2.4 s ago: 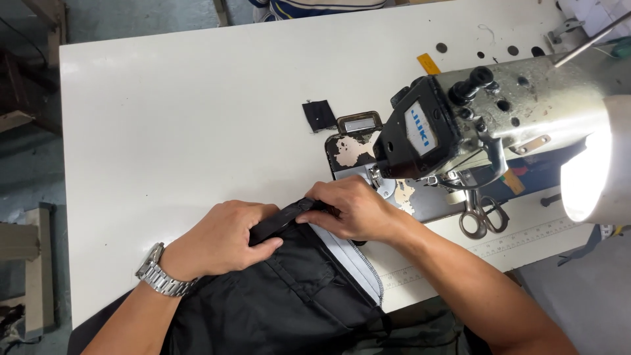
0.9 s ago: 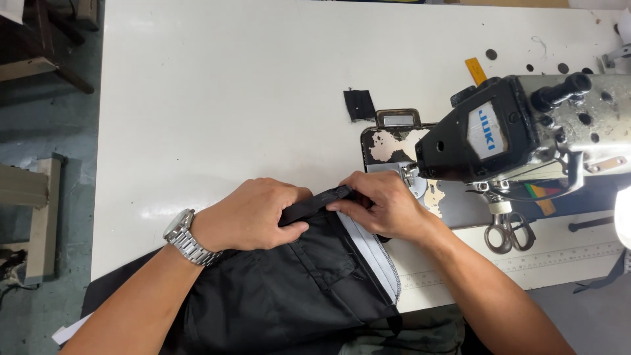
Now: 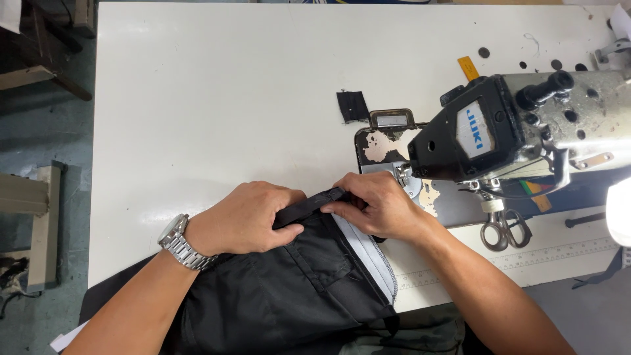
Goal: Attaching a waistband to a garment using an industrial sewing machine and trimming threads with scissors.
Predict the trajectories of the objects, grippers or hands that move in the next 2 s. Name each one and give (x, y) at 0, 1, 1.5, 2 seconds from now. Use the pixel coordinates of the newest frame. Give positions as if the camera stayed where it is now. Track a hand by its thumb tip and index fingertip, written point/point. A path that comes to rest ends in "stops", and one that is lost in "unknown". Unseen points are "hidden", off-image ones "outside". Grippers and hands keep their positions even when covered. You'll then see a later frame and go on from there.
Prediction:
black garment with waistband: (282, 282) (279, 289) outside (101, 214)
left hand: (300, 229)/(303, 215) (303, 230)/(309, 211) outside outside
right hand: (329, 205)/(335, 198) (325, 218)/(325, 207) (546, 336)/(492, 312) (418, 163)/(392, 172)

